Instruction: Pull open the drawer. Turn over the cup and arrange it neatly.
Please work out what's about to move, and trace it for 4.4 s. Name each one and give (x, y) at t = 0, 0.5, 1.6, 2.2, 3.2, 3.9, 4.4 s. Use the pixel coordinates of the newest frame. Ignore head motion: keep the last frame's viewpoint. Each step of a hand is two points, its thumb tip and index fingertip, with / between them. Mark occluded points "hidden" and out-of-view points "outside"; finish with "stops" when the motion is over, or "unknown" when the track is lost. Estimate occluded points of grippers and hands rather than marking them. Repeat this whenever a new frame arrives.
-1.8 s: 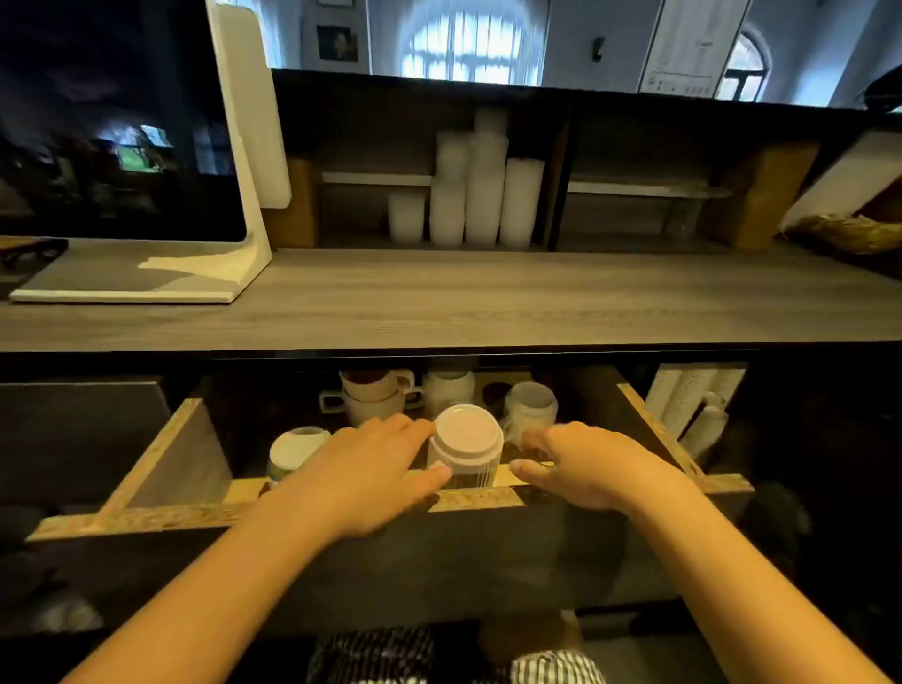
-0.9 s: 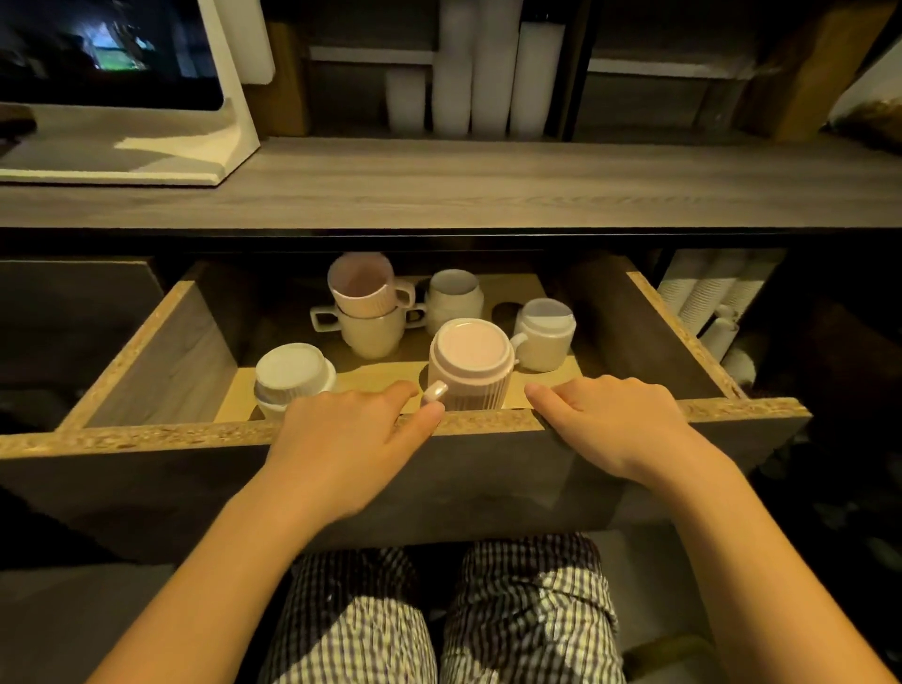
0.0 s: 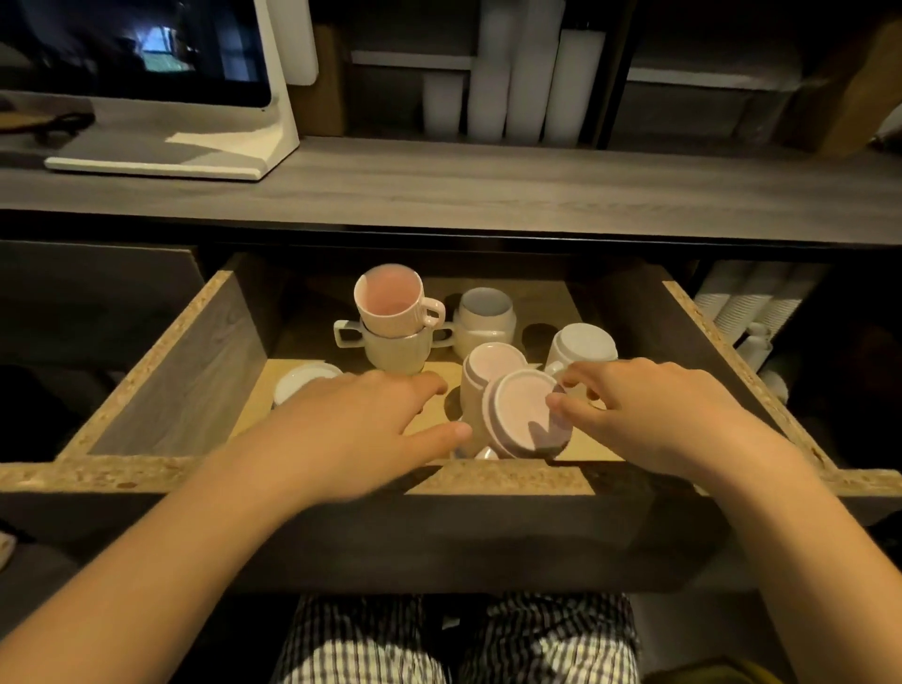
pink ribbed mug: (390, 299) (390, 299) (402, 314) (351, 314) (308, 333) (269, 324) (269, 324)
white mug with ribbed base: (306, 384) (306, 384) (306, 384) (306, 384) (306, 384) (315, 412) (380, 296)
left hand: (481, 420)/(474, 366) (431, 321)/(435, 284) (423, 334)/(393, 255) (362, 336)/(362, 260) (303, 361)/(323, 300) (329, 441)/(360, 398) (379, 350)/(409, 268)
right hand: (532, 388)/(544, 371) (463, 309)/(479, 298) (418, 343)/(405, 346) (425, 338)/(413, 331) (428, 352)/(416, 343) (433, 352)/(422, 343) (415, 296)/(397, 281)

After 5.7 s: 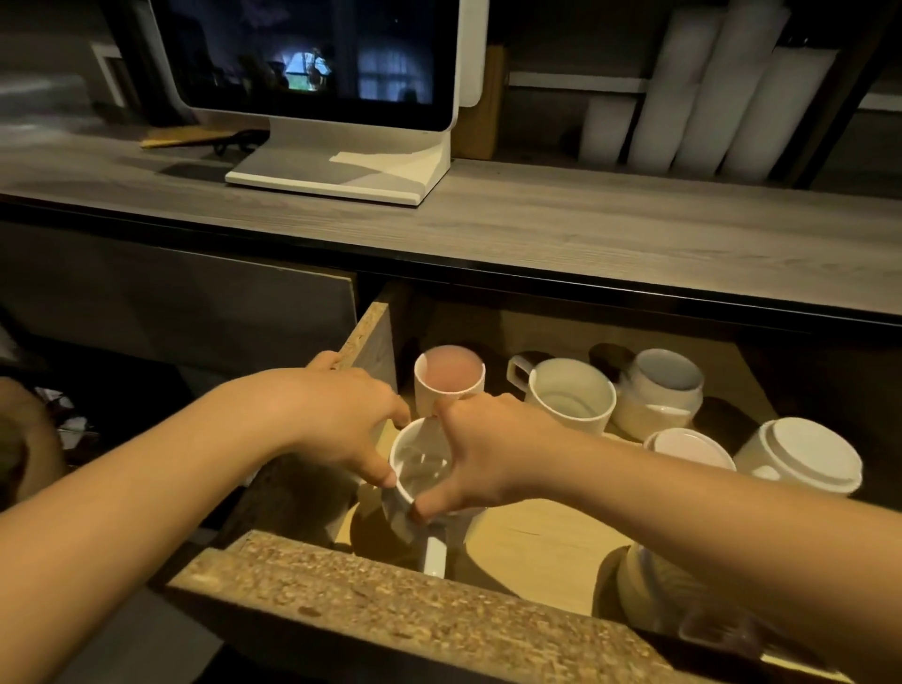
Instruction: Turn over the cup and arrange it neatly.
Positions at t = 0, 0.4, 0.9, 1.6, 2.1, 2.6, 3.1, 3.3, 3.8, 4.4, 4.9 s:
white mug with ribbed base: (427, 482) (405, 497) (404, 500) (404, 500) (404, 500) (407, 506) (405, 488) (402, 489) (402, 490) (396, 516) (396, 516)
white mug with ribbed base: (571, 396) (571, 396) (563, 417) (570, 417) (578, 428) (561, 441) (540, 508) (554, 526) (556, 529) (563, 522) (563, 522)
pink ribbed mug: (689, 454) (689, 454) (689, 454) (689, 454) (689, 454) (689, 454) (689, 454) (689, 454) (689, 454) (689, 454) (698, 477)
left hand: (404, 476)/(420, 427) (378, 482)/(378, 446) (484, 397)/(466, 382) (471, 390)/(453, 340) (468, 393)/(445, 358) (465, 513)/(422, 447) (453, 494)/(425, 431) (455, 494)/(427, 430) (453, 499)/(437, 434) (491, 474)/(472, 426) (640, 443)/(619, 404)
right hand: (402, 504)/(427, 435) (368, 522)/(405, 452) (507, 409)/(511, 381) (526, 408)/(549, 382) (541, 410)/(552, 370) (525, 458)/(528, 394) (518, 541)/(503, 443) (532, 553)/(513, 458) (531, 552)/(512, 459) (556, 470)/(545, 401) (668, 464)/(654, 421)

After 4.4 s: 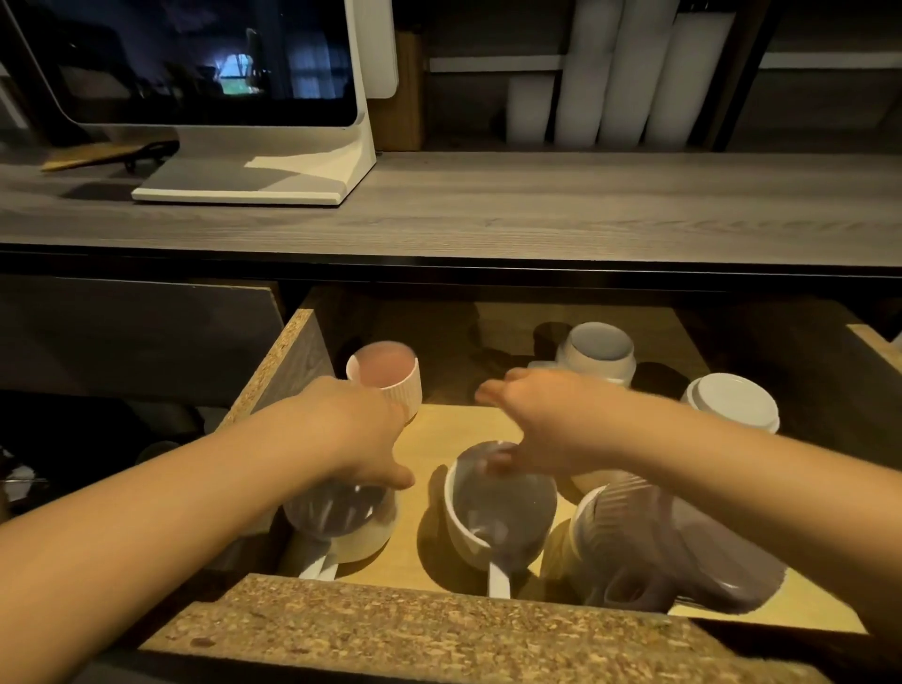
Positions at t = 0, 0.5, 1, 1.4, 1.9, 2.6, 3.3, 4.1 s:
pink ribbed mug: (599, 479) (630, 439) (634, 430) (649, 350) (655, 312) (517, 355) (501, 377) (478, 366)
left hand: (426, 469)/(409, 423) (568, 418)/(551, 382) (561, 422)/(556, 374) (583, 424)/(575, 309) (574, 390)/(569, 300) (520, 403)/(496, 326) (397, 402)/(404, 344) (400, 396)/(407, 336)
right hand: (484, 456)/(474, 389) (600, 434)/(588, 394) (580, 452)/(581, 414) (603, 370)/(596, 318) (614, 330)/(592, 301) (522, 344)/(513, 343) (478, 388)/(488, 365) (458, 402)/(469, 360)

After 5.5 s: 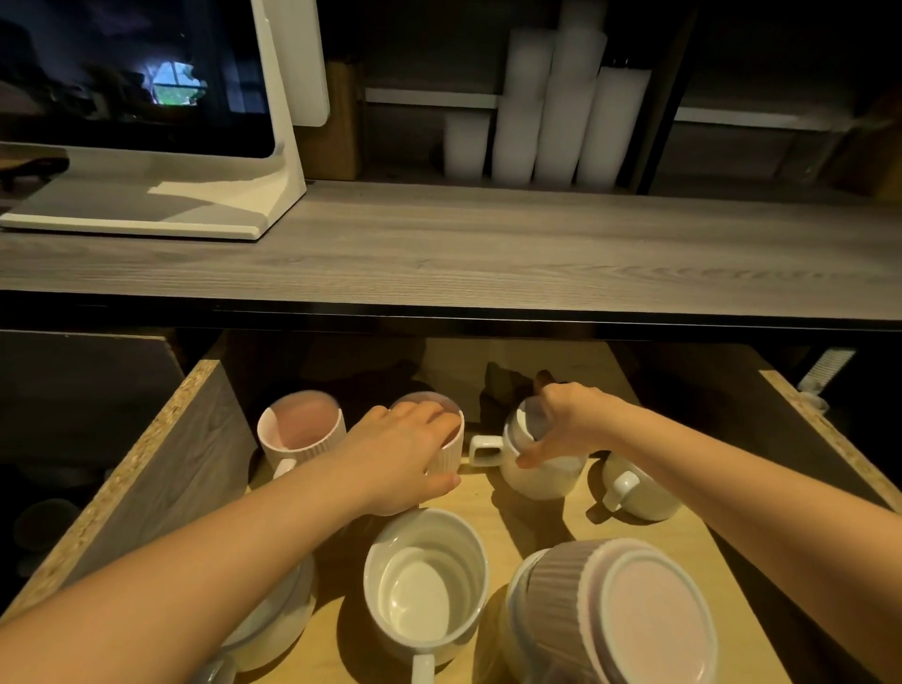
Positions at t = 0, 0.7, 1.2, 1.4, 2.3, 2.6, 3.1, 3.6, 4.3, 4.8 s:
white mug with ribbed base: (543, 451) (556, 462) (565, 409) (560, 408) (559, 399) (552, 400) (543, 412) (642, 403) (758, 564) (730, 586)
left hand: (469, 465)/(474, 403) (482, 454)/(481, 385) (510, 411)/(519, 410) (517, 406)/(517, 405) (566, 472)/(537, 330) (561, 500)/(530, 340) (549, 480)/(540, 342) (585, 468)/(582, 345) (706, 620)/(693, 551) (696, 606)/(687, 542)
right hand: (510, 460)/(525, 413) (539, 487)/(532, 397) (576, 465)/(568, 337) (570, 471)/(569, 351) (551, 433)/(576, 317) (555, 429)/(563, 326) (544, 388)/(538, 359) (636, 385)/(635, 322) (746, 611)/(703, 463) (724, 620)/(672, 494)

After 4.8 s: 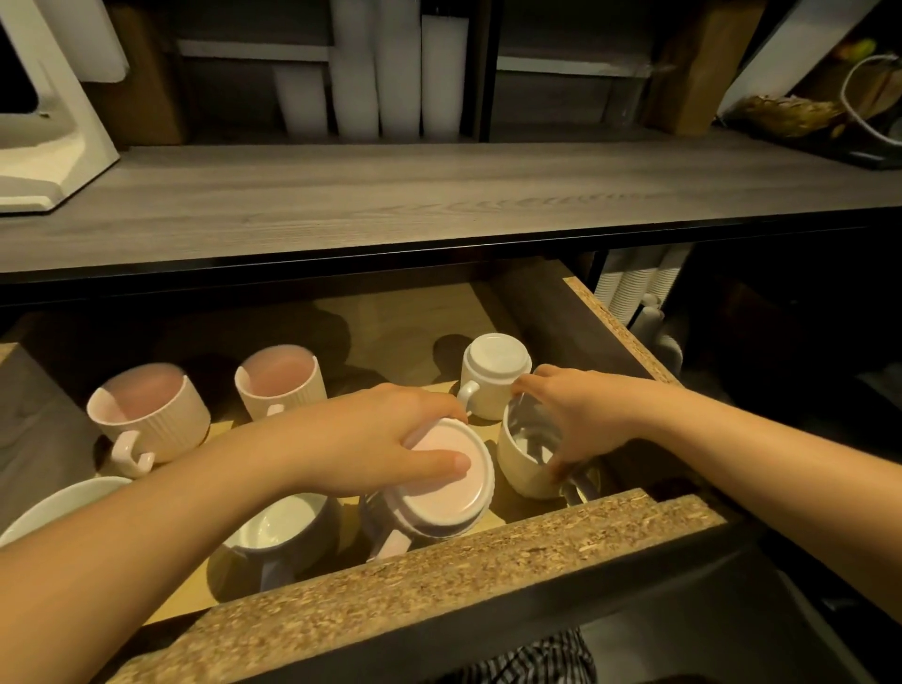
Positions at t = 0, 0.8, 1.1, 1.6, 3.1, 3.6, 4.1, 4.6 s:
pink ribbed mug: (433, 484) (426, 486) (380, 409) (288, 301) (355, 354) (352, 347) (367, 343) (367, 343)
left hand: (481, 450)/(487, 411) (496, 482)/(441, 416) (429, 389)/(398, 345) (317, 297)/(316, 283) (316, 384)/(299, 334) (312, 380)/(295, 336) (353, 371)/(348, 320) (395, 389)/(403, 335)
right hand: (536, 470)/(500, 387) (505, 421)/(491, 377) (460, 397)/(447, 359) (359, 363)/(321, 285) (365, 379)/(371, 338) (365, 375)/(377, 338) (443, 348)/(448, 323) (460, 376)/(478, 334)

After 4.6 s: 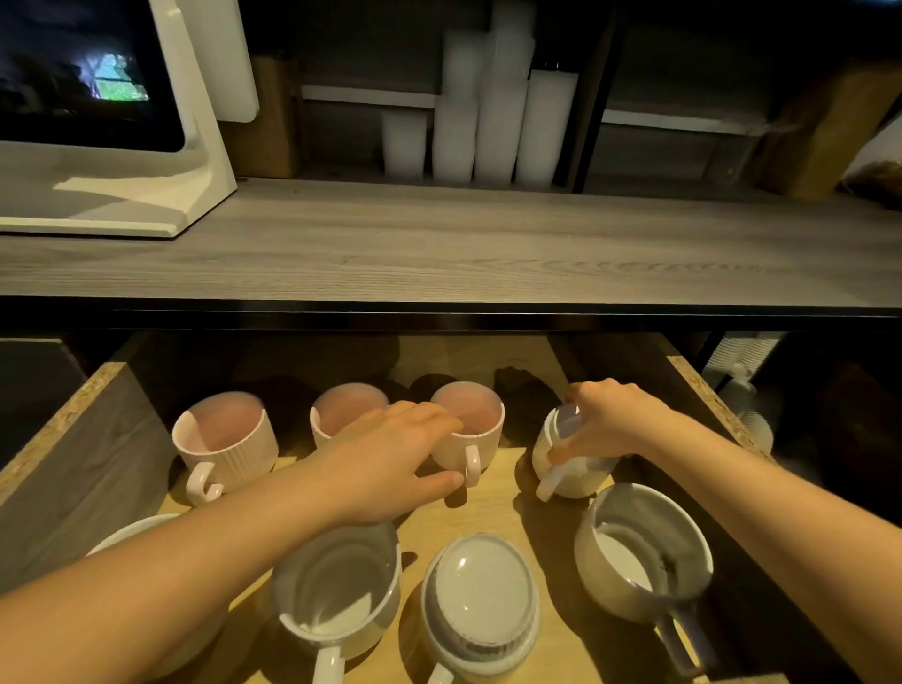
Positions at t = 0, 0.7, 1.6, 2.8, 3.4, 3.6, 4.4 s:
small white ribbed mug: (575, 451) (513, 410) (474, 426) (577, 422) (580, 429) (576, 425) (600, 460)
left hand: (475, 467)/(487, 404) (496, 473)/(487, 379) (510, 462)/(482, 341) (458, 474)/(466, 392) (453, 485)/(460, 409) (454, 484)/(461, 409) (543, 648)/(527, 541)
right hand: (538, 451)/(559, 403) (548, 438)/(513, 352) (487, 389)/(467, 390) (547, 428)/(569, 374) (553, 428)/(572, 381) (550, 427)/(569, 379) (544, 424)/(540, 384)

